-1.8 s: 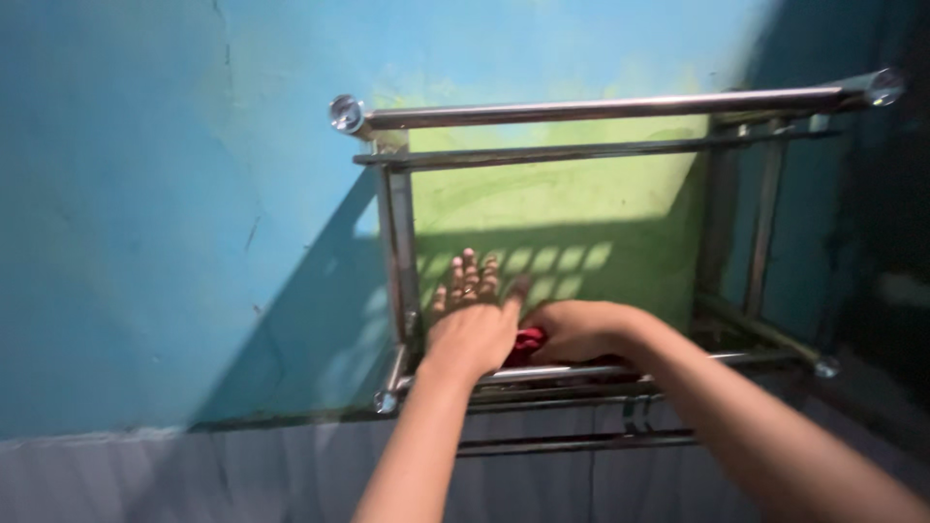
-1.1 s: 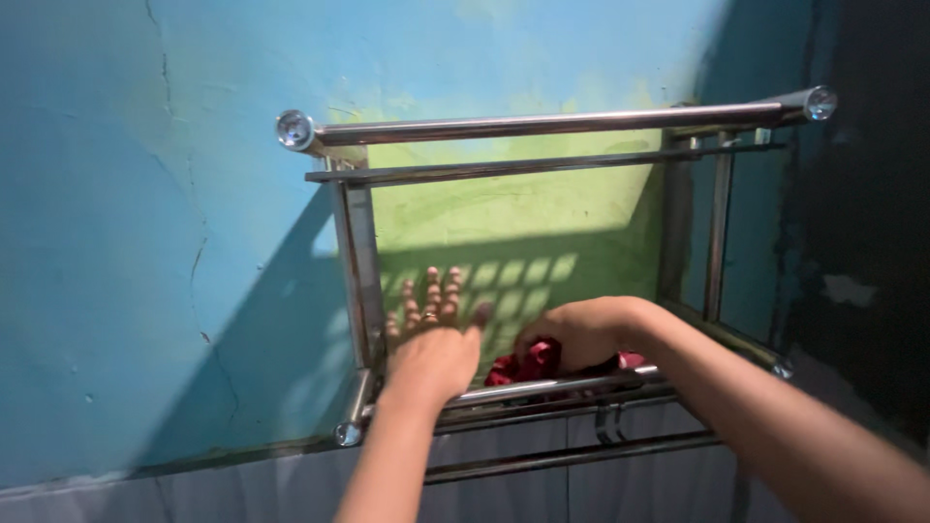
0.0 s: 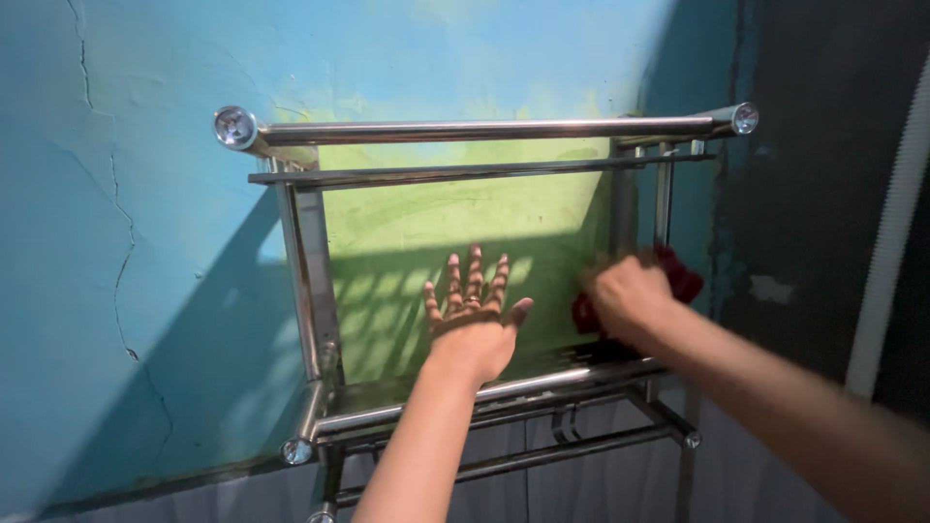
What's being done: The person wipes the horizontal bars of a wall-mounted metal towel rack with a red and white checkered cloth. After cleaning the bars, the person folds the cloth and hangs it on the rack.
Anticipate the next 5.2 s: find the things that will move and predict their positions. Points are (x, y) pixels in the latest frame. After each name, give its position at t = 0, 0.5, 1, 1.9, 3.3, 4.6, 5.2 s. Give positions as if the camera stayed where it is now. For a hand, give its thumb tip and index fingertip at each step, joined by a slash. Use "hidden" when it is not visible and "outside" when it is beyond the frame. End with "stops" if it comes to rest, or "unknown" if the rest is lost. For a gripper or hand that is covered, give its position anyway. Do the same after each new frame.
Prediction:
red and white checkered cloth: (647, 288) (639, 332) (685, 336) (699, 319) (501, 427) (617, 411) (532, 442)
left hand: (527, 298)/(503, 256) (524, 298)/(503, 261) (532, 305)/(507, 263) (531, 303)/(504, 263) (428, 302)/(420, 288) (522, 434)/(488, 436) (510, 427)/(490, 426)
right hand: (602, 308)/(601, 300) (634, 333)/(612, 320) (675, 365)/(662, 307) (673, 337)/(691, 317) (526, 454)/(489, 431) (636, 378)/(633, 378) (547, 403)/(542, 406)

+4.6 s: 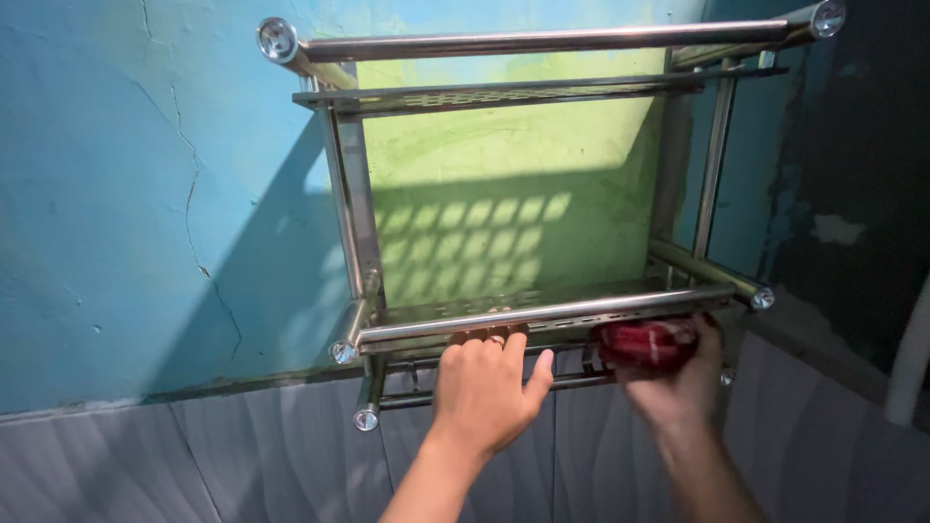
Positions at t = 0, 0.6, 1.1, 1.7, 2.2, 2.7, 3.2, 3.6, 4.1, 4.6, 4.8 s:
red and white checkered cloth: (647, 344) (557, 365) (400, 400) (394, 283) (337, 342) (384, 436) (430, 391) (418, 453) (551, 396) (433, 410) (554, 393)
left hand: (547, 355)/(514, 357) (535, 345)/(516, 346) (357, 283)/(361, 272) (236, 290)/(325, 252) (179, 314)/(261, 278) (332, 298)/(357, 273) (395, 299)/(378, 336) (432, 286)/(402, 336) (428, 295)/(399, 339) (438, 300)/(416, 340) (438, 300)/(414, 343)
right hand: (670, 313)/(666, 313) (575, 330)/(569, 332) (430, 357)/(406, 356) (394, 344)/(398, 260) (356, 371)/(328, 315) (409, 462)/(364, 434) (444, 414)/(446, 384) (359, 400)/(373, 390) (552, 412)/(538, 359) (431, 447)/(429, 384) (552, 422)/(549, 371)

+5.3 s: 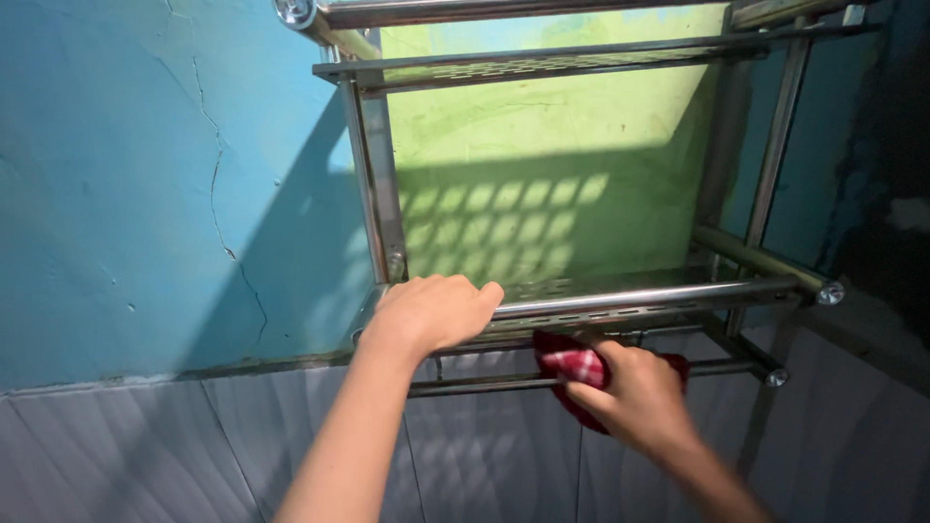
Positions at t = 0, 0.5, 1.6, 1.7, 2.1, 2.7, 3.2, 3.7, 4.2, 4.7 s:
red and white checkered cloth: (584, 372) (486, 393) (617, 412) (610, 408) (696, 353) (758, 375) (762, 372) (749, 347) (813, 372) (779, 358)
left hand: (483, 288)/(464, 313) (492, 284)/(469, 322) (604, 294)/(551, 303) (603, 294)/(551, 301) (592, 415)/(634, 358) (637, 385)/(587, 322) (639, 384)/(587, 322) (636, 387)/(585, 320) (639, 389)/(590, 318) (644, 390)/(592, 322)
right hand: (572, 386)/(592, 357) (493, 432)/(483, 370) (559, 347)/(569, 342) (571, 360)/(585, 349) (697, 380)/(714, 338) (767, 301)/(751, 308) (756, 321)/(745, 325) (736, 316)/(733, 322) (784, 358)/(778, 336) (708, 346)/(697, 332)

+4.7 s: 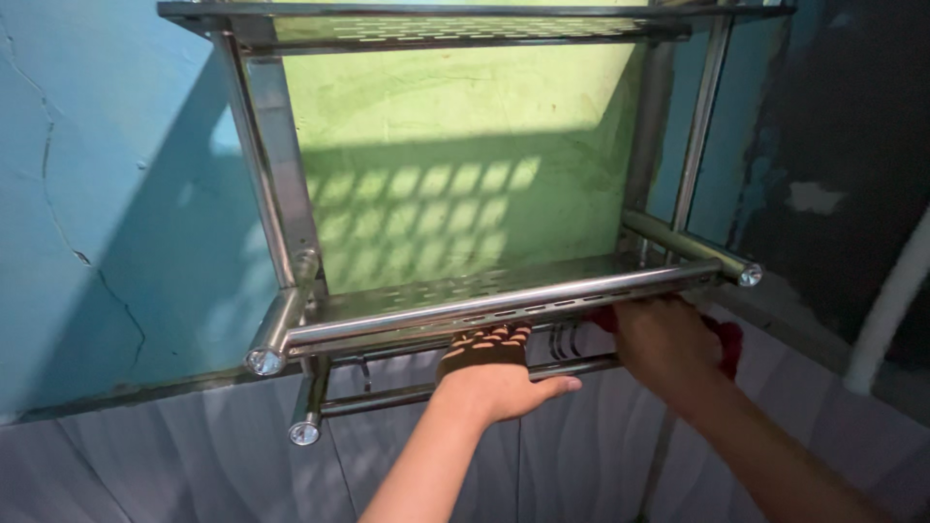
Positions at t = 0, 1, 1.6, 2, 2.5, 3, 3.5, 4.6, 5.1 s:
red and white checkered cloth: (705, 337) (689, 334) (701, 374) (740, 395) (674, 356) (660, 361) (667, 364) (705, 394) (718, 362)
left hand: (576, 383)/(523, 312) (566, 383)/(507, 329) (525, 375)/(514, 325) (526, 373)/(512, 322) (523, 369)/(510, 324) (527, 359)/(512, 325) (526, 361)/(511, 330) (530, 367)/(511, 324) (569, 392)/(519, 315)
right hand: (639, 330)/(628, 315) (618, 338)/(617, 312) (660, 328)/(681, 339) (692, 311)/(705, 325) (668, 284)/(667, 298) (669, 281)/(668, 300) (676, 270)/(658, 290) (663, 334)/(679, 354) (592, 319)/(590, 303)

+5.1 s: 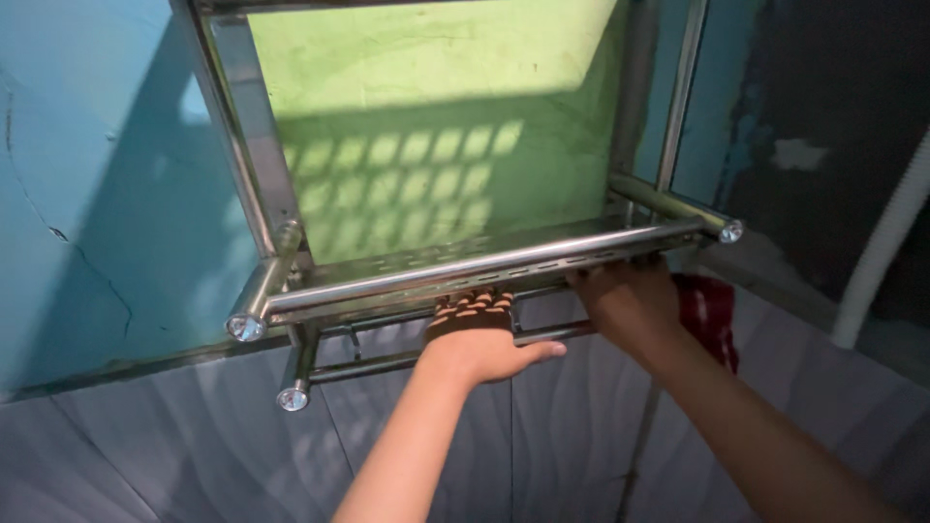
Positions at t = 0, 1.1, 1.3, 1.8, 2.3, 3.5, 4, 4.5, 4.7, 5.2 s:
red and white checkered cloth: (703, 317) (648, 336) (608, 333) (662, 329) (678, 324) (669, 312) (657, 313) (749, 386) (674, 344) (561, 321)
left hand: (558, 351)/(509, 280) (554, 353)/(528, 302) (551, 354)/(525, 310) (567, 358)/(522, 285) (565, 352)/(512, 276) (560, 349)/(507, 275) (560, 348)/(507, 277) (570, 342)/(519, 275) (565, 317)/(561, 288) (473, 272)/(469, 264)
right hand: (581, 280)/(579, 265) (585, 309)/(580, 298) (596, 325)/(590, 318) (562, 321)/(578, 273) (705, 245)/(697, 262) (656, 291)/(658, 238) (638, 254)/(643, 249) (724, 338)/(751, 317) (668, 329)/(665, 256) (647, 215)/(665, 117)

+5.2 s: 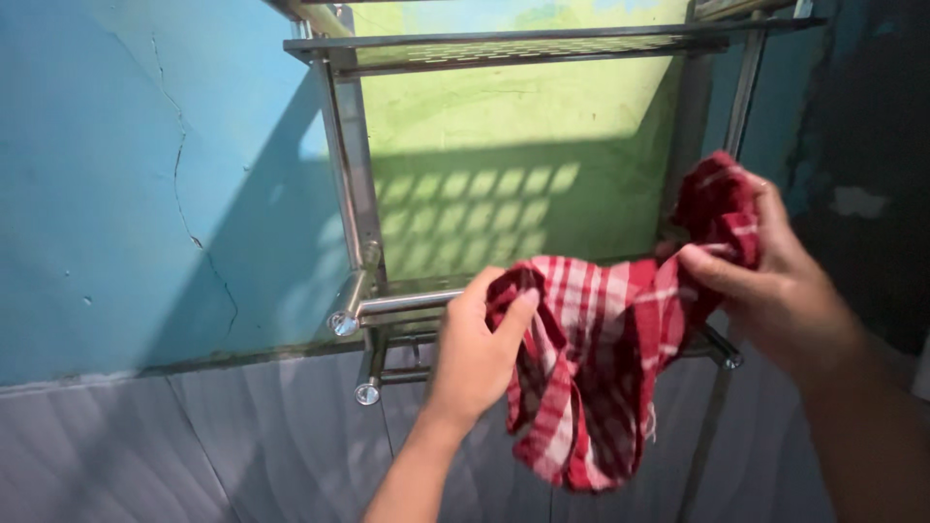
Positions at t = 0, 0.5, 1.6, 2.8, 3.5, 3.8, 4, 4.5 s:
red and white checkered cloth: (610, 341) (560, 281) (517, 300) (500, 270) (573, 192) (634, 301) (665, 308) (606, 323)
left hand: (535, 295)/(531, 288) (475, 205)/(459, 214) (436, 196)/(451, 214) (448, 117)/(470, 136) outside (445, 163)/(451, 217) (567, 213)/(555, 229) (611, 158)/(577, 156)
right hand: (690, 254)/(708, 173) (666, 201)/(646, 191) (494, 263)/(482, 219) (496, 190)/(502, 209) outside outside outside (593, 17)/(585, 24)

